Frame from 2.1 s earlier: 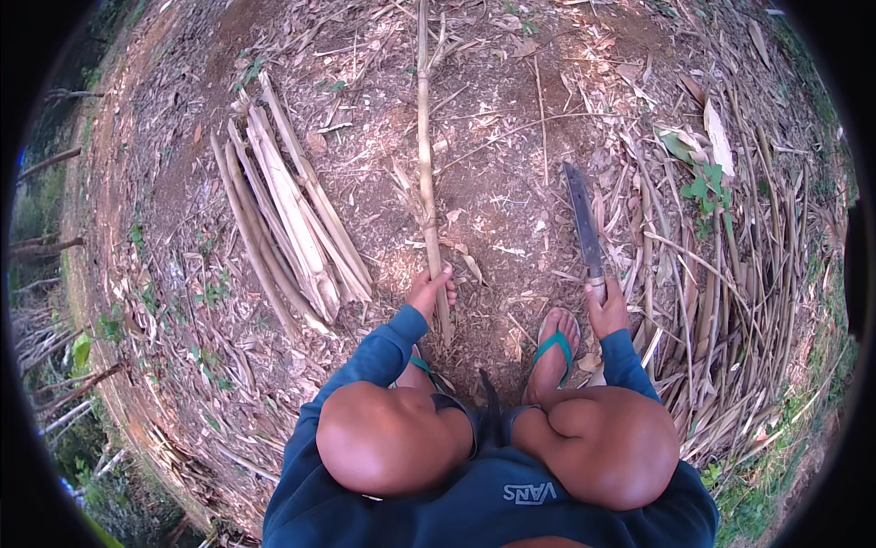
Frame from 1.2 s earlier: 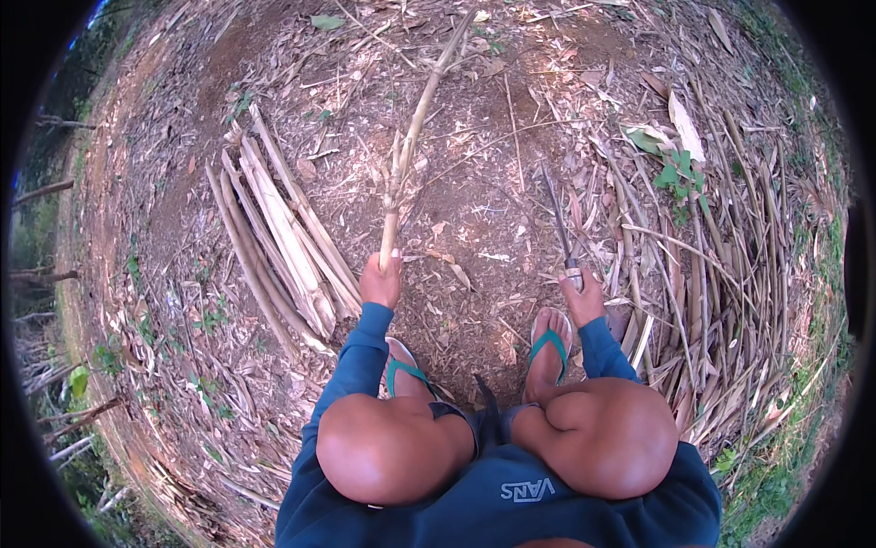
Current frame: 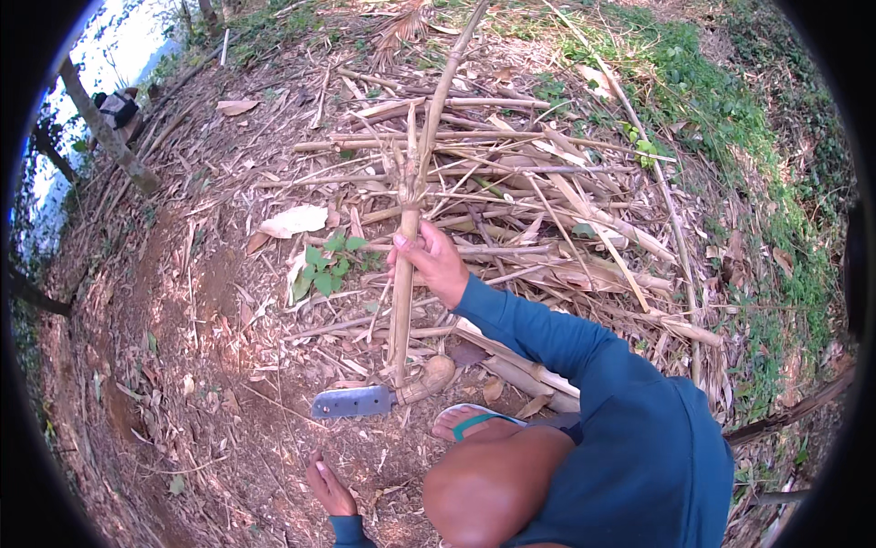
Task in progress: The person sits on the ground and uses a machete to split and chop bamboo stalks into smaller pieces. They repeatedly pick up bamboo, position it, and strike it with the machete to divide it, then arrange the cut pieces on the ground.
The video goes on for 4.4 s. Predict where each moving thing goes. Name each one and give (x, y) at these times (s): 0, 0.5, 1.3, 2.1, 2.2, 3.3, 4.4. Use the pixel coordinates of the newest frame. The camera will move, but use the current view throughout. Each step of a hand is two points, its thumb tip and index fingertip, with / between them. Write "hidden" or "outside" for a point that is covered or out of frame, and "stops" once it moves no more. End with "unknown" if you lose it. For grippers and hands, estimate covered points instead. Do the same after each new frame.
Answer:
long bamboo stalk with branch stubs: (422, 164) (526, 101) (526, 101) hidden hidden hidden hidden
wide split bamboo piece: (517, 360) (517, 360) (517, 360) (517, 360) (517, 360) (507, 341) (285, 462)
thin grey bamboo stick: (424, 301) (424, 301) (426, 303) (420, 262) (433, 256) (444, 243) hidden
left hand: (319, 465)/(318, 454) (387, 490)/(386, 480) (433, 542)/(442, 531) (424, 547)/(433, 530) (420, 547)/(428, 529) (427, 547)/(425, 529) (365, 468)/(365, 482)
right hand: (397, 236)/(395, 233) (429, 389)/(418, 374) (531, 300)/(529, 290) (548, 317)/(559, 310) (550, 309)/(562, 307) (574, 366)/(577, 350) (423, 394)/(408, 372)

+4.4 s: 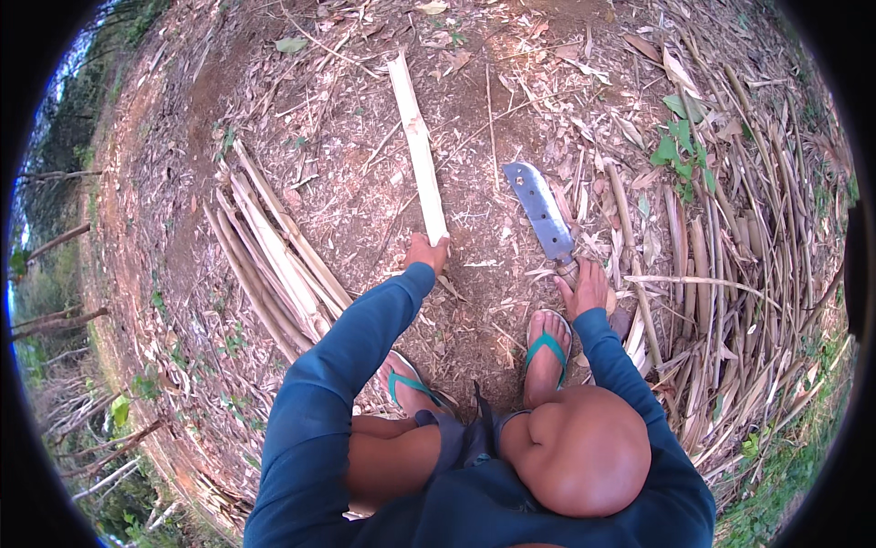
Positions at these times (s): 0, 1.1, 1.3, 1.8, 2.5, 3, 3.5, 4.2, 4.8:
machete with wooden handle: (553, 236) (555, 234) (465, 237) (361, 273) (414, 255) (402, 243) (346, 312) (346, 310) (404, 243)
wide split bamboo piece: (419, 148) (329, 243) (317, 257) (324, 271) (351, 277) (341, 279) (339, 273) (342, 272) (326, 265)
left hand: (447, 237)/(425, 240) (254, 297)/(263, 275) (232, 310)/(243, 278) (278, 325)/(244, 285) (316, 338)/(266, 304) (306, 334)/(263, 308) (286, 337)/(244, 315) (284, 340)/(248, 323) (259, 317)/(235, 300)
right hand: (561, 280)/(581, 257) (551, 298)/(565, 269) (494, 298)/(505, 277) (425, 316)/(428, 293) (461, 295)/(471, 279) (436, 301)/(443, 284) (427, 333)/(424, 308) (421, 328)/(424, 305) (443, 287)/(448, 273)

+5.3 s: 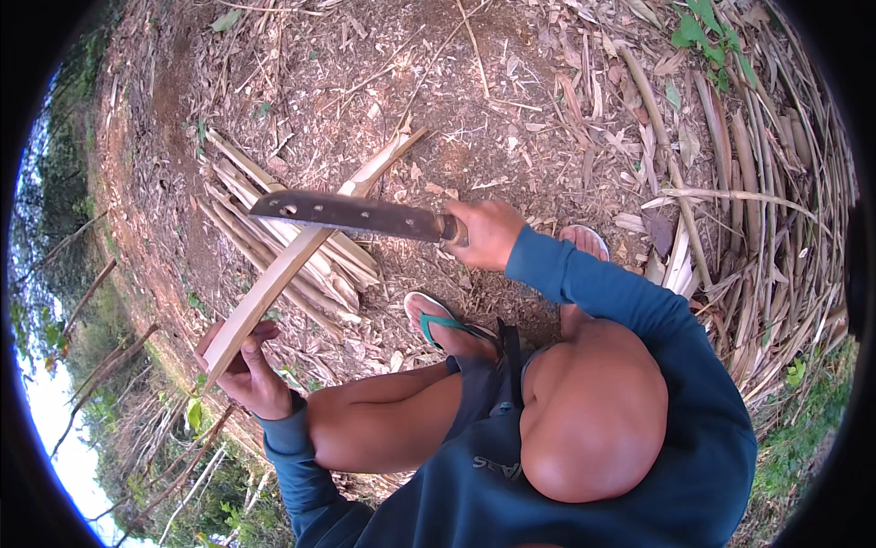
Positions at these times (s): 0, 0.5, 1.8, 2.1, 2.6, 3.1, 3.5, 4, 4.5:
machete with wooden handle: (383, 219) (450, 129) (346, 137) outside (156, 84) (378, 149) hidden (289, 131) (402, 126)
wide split bamboo piece: (301, 249) (299, 241) (240, 199) (228, 204) (228, 250) (238, 245) (245, 255) (252, 245) (244, 250)
left hand: (246, 333)/(227, 320) (230, 326)/(207, 301) (168, 222)/(179, 223) (182, 195)/(188, 208) (193, 226)/(202, 243) (212, 242)/(216, 264) (223, 234)/(217, 248) (233, 233)/(222, 249) (227, 240)/(220, 260)
right hand: (450, 240)/(455, 222) (491, 167)/(502, 170) (389, 202)/(403, 177) (374, 195)/(396, 169) (258, 241)/(298, 194) (424, 202)/(446, 195) (307, 259)/(295, 231) (359, 234)/(381, 206) (450, 188)/(467, 175)

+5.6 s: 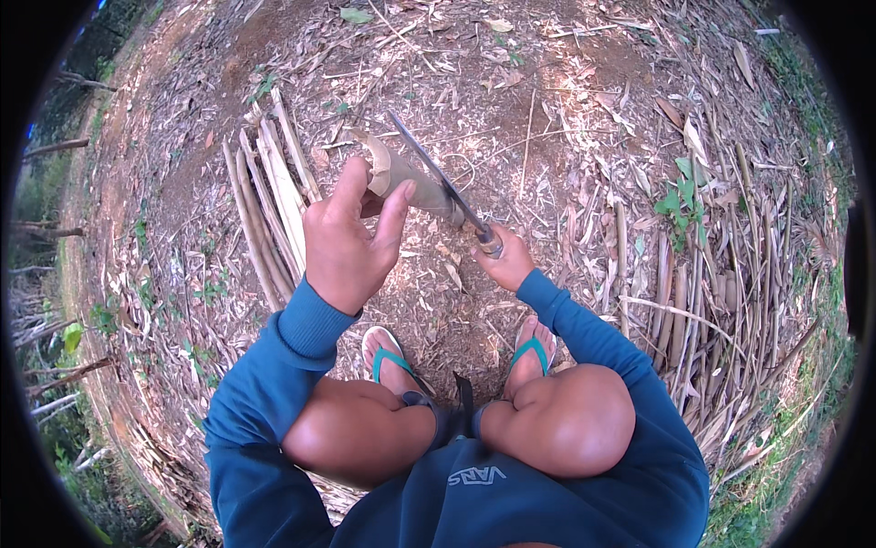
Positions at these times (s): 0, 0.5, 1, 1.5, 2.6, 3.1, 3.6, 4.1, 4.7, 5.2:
machete with wooden handle: (458, 201) (666, 175) (441, 178) (431, 169) (455, 190) (736, 180) (454, 164) (450, 194) (644, 90) (447, 190)
wide split bamboo piece: (418, 188) (416, 167) (364, 188) (352, 150) (357, 202) (359, 180) (337, 214) (353, 214) (363, 202) (336, 193)
left hand: (406, 178)/(378, 177) (419, 195)/(387, 191) (348, 156)/(343, 152) (342, 121)/(336, 127) (409, 175)/(388, 191) (403, 183)/(383, 196) (393, 190)/(378, 178) (391, 185)/(378, 180) (396, 198)/(378, 200) (364, 178)/(351, 188)
right hand: (474, 249)/(480, 234) (560, 208)/(548, 194) (455, 233)/(459, 219) (462, 216)/(466, 207) (470, 243)/(481, 236) (533, 185)/(540, 158) (466, 225)/(476, 216) (476, 241)/(486, 237) (645, 80)/(616, 81) (469, 237)/(476, 231)

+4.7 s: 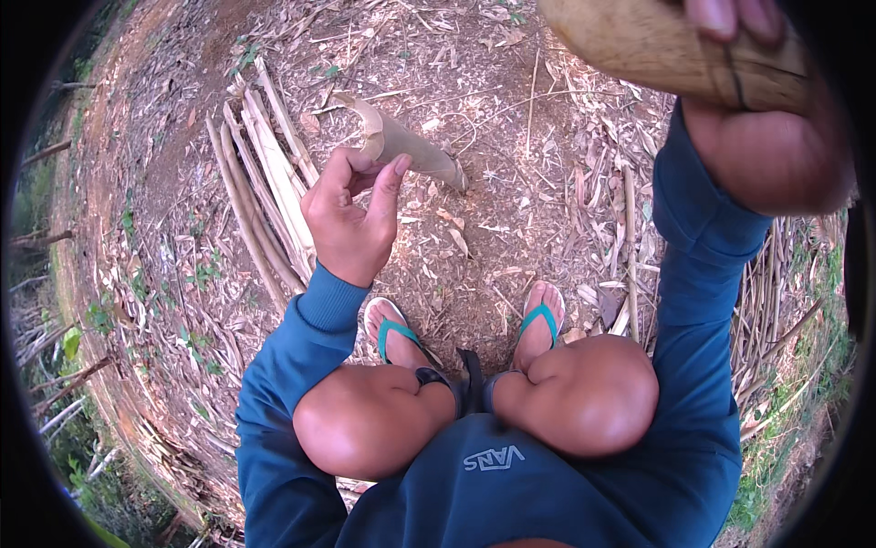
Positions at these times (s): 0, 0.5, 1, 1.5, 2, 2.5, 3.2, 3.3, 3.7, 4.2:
machete with wooden handle: (739, 62) (453, 155) (760, 86) (456, 154) (451, 148) (527, 132) (560, 214) (561, 214) (569, 190) hidden
wide split bamboo piece: (413, 148) (394, 119) (391, 130) (302, 177) (317, 130) (330, 146) (547, 70) (548, 67) (560, 96) (546, 98)
left hand: (407, 161)/(386, 164) (369, 139)/(353, 151) (386, 150)/(368, 159) (393, 149)/(372, 155) (386, 130)/(363, 142) (366, 153)/(345, 159) (475, 138)/(457, 132) (484, 148)/(468, 142) (513, 184)/(497, 178) (381, 122)/(372, 121)
right hand: (743, 52)/(708, 44) (477, 204)/(484, 198) (578, 74)/(549, 52) (486, 207)/(490, 201) (486, 186)/(492, 181) (515, 200)/(525, 200) (545, 247)/(548, 254) (549, 249)/(552, 257) (553, 229)/(557, 236) (698, 109)/(687, 107)

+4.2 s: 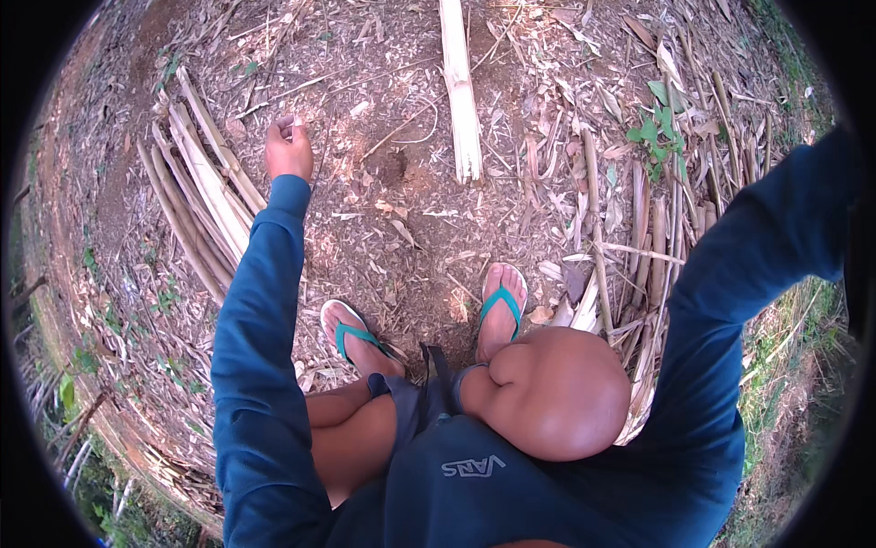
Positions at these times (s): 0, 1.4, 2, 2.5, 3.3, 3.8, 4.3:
machete with wooden handle: hidden hidden (452, 166) (505, 112) (457, 165) (502, 123) hidden
wide split bamboo piece: (458, 75) (458, 75) (402, 114) (403, 84) (404, 109) (419, 93) (409, 107)
left hand: (298, 122)/(289, 121) (339, 187)/(334, 187) (434, 200)/(416, 192) (427, 159)/(411, 155) (392, 191)/(382, 191) (453, 175)/(439, 175) (384, 207)/(379, 208)
right hand: (666, 72)/(649, 68) (554, 78)/(551, 70) (451, 192)/(456, 202) (501, 174)/(504, 173) (460, 210)/(465, 214) (489, 201)/(498, 188) unknown

